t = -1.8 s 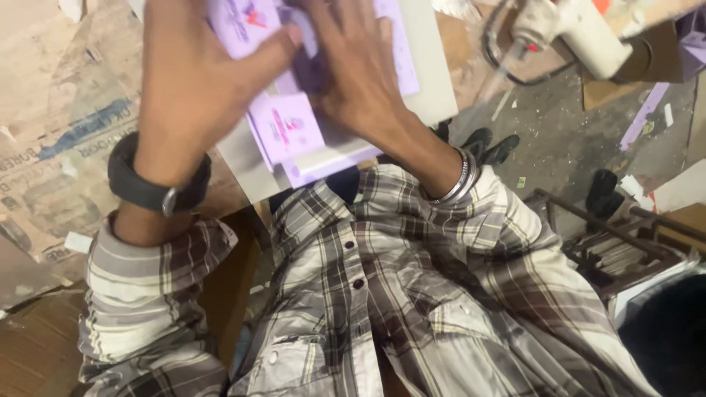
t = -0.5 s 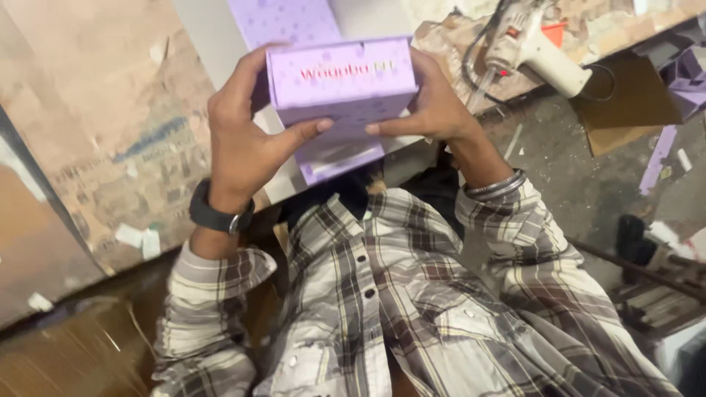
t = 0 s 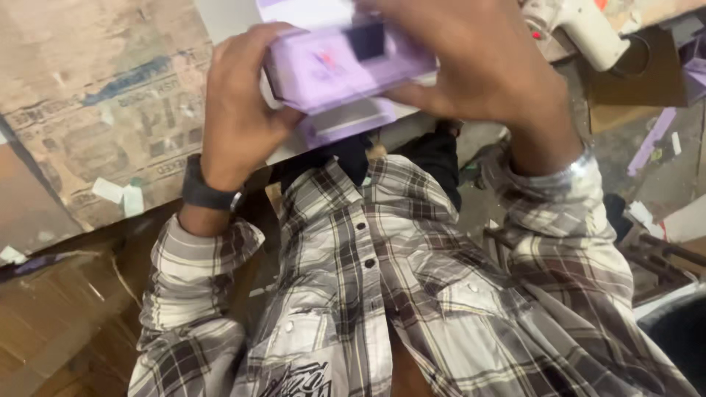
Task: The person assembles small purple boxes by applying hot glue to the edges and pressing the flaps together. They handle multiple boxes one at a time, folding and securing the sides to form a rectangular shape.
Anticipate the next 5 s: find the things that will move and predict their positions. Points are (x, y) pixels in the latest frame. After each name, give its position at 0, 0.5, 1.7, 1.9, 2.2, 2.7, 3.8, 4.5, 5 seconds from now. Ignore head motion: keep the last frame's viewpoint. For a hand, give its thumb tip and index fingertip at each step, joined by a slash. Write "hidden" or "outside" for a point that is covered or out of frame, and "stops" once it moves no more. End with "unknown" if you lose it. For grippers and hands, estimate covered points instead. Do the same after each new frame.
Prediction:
purple Wagaba-NT box with lid: (347, 66) (337, 75) (399, 179) (358, 151) (322, 148) (380, 153) (269, 147) (338, 151) hidden
left hand: (318, 115)/(302, 49) (329, 116)/(304, 69) (352, 201)/(339, 146) (335, 181)/(293, 103) (327, 180)/(287, 105) (331, 174)/(303, 125) (189, 193)/(218, 57) (320, 174)/(296, 118) (260, 187)/(216, 141)
right hand: (395, 94)/(381, 29) (380, 96)/(377, 40) (438, 162)/(442, 127) (434, 179)/(453, 121) (381, 192)/(402, 148) (388, 182)/(394, 113) (389, 217)/(375, 134) (372, 165)/(359, 100) unknown

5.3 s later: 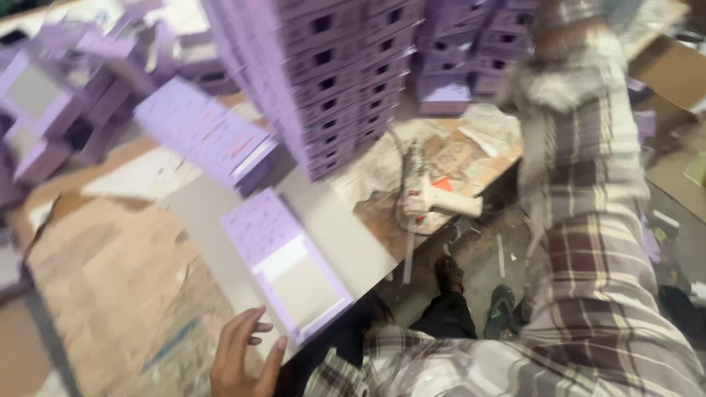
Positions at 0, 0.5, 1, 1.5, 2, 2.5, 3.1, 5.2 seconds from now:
notched purple box tray: hidden (32, 216) (18, 222) (208, 255) (307, 255) (339, 252) (328, 242) (323, 235)
white hot glue gun: (428, 195) (428, 195) (428, 195) (440, 167) (525, 174) (432, 262) (456, 245) (434, 190)
left hand: (280, 337)/(261, 310) (152, 246)/(130, 234) (71, 227)/(59, 225) (207, 305)/(204, 302) (298, 310)/(301, 297) (341, 296)/(326, 293) (341, 283)/(321, 270) (308, 268)/(279, 239)

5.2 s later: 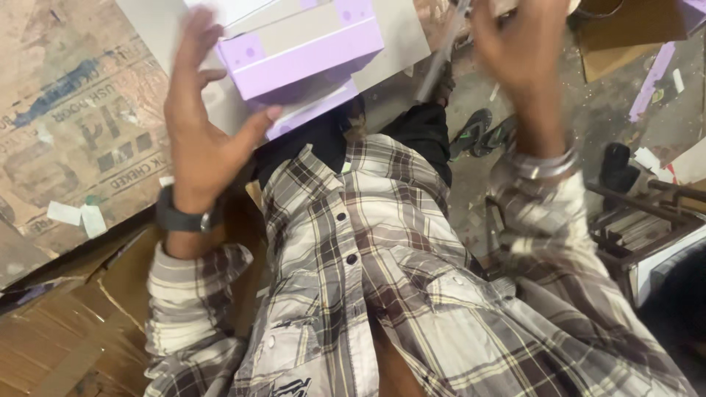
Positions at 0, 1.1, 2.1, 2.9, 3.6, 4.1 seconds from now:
notched purple box tray: (300, 55) (290, 33) (264, 48) (324, 55) (305, 58) (282, 40)
white hot glue gun: (518, 6) outside outside (451, 187) (506, 129) outside
left hand: (268, 107)/(212, 39) (266, 93)/(229, 54) (328, 120)/(314, 101) (282, 108)/(284, 107) (264, 107)/(268, 109) (234, 130)/(246, 126)
right hand: (485, 6)/outside (487, 45)/(511, 15) outside (449, 190)/(436, 148) (463, 170)/(462, 127) (474, 41)/outside

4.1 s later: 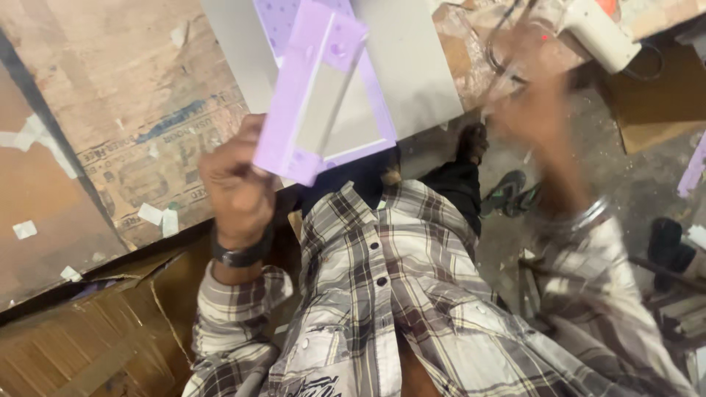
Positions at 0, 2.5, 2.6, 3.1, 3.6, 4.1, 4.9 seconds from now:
notched purple box tray: (311, 90) (331, 52) (341, 46) (365, 36) (362, 60) (313, 68) (330, 53)
left hand: (272, 154)/(280, 152) (295, 82)/(274, 50) (293, 84)/(276, 47) (309, 88)/(285, 46) (309, 99)/(290, 65) (295, 90)/(285, 66) (301, 86)/(287, 68)
right hand: (477, 89)/(492, 30) (401, 41)/(392, 37) (413, 44)/(393, 35) (392, 49)/(380, 11) (406, 50)/(381, 44) (386, 66)/(379, 2) (384, 47)/(371, 10)

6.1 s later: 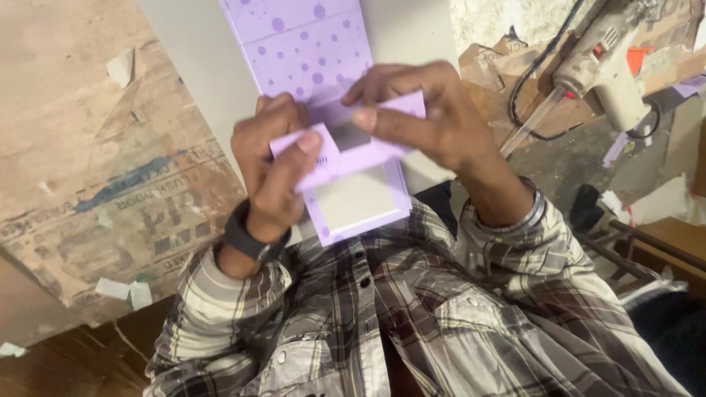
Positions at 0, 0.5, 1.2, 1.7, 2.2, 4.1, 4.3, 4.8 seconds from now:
notched purple box tray: (347, 138) (279, 101) (307, 82) (277, 112) (276, 111) (354, 139) (354, 139) (354, 145)
purple dotted cardboard box cover: (320, 83) (320, 83) (346, 144) (338, 176) (348, 142) (296, 112) (291, 104) (294, 114)
white hot glue gun: (601, 66) (556, 58) (592, 192) (378, 190) (429, 247) hidden hidden hidden
left hand: (307, 138)/(300, 151) (273, 131)/(236, 85) (290, 117)/(250, 77) (292, 115)/(263, 97) (282, 114)/(265, 99) (352, 224)/(320, 165) (362, 233)/(333, 180) (351, 215)/(332, 190)
right hand: (368, 122)/(371, 132) (543, 70)/(562, 47) (548, 188)/(534, 171) (385, 201)/(379, 185) (441, 252)/(434, 234) (484, 101)/(490, 97) (403, 124)/(401, 106) (398, 127)/(391, 117)

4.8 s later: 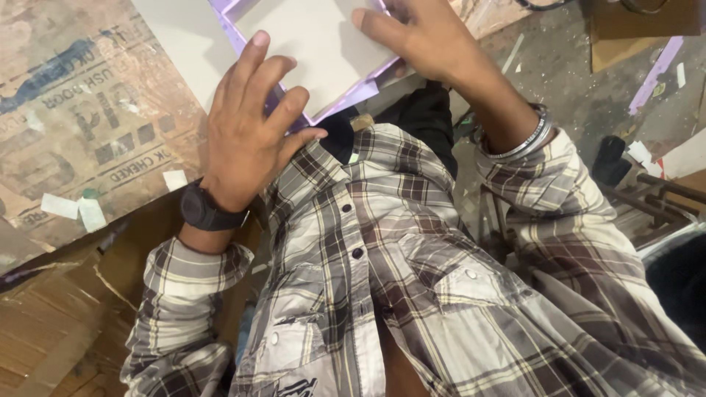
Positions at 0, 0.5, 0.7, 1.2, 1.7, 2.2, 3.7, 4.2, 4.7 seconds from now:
notched purple box tray: (314, 50) (281, 57) (292, 63) (304, 65) (278, 65) (280, 67) (175, 107) (165, 53) (287, 90)
purple dotted cardboard box cover: (237, 11) (279, 68) (293, 68) (305, 70) outside (231, 5) (237, 45) (269, 43) (363, 19)
left hand: (322, 137)/(295, 105) (274, 127)/(239, 75) (269, 126)/(247, 77) (257, 123)/(265, 83) (289, 155)/(215, 86) (284, 155)/(210, 85) (106, 102)/(105, 83) outside/(84, 21) outside
right hand: (363, 20)/(357, 15) (349, 102)/(343, 42) (356, 91)/(347, 59) (369, 90)/(359, 77) (353, 127)/(342, 55) (351, 127)/(340, 71) (308, 173)/(305, 153) unknown

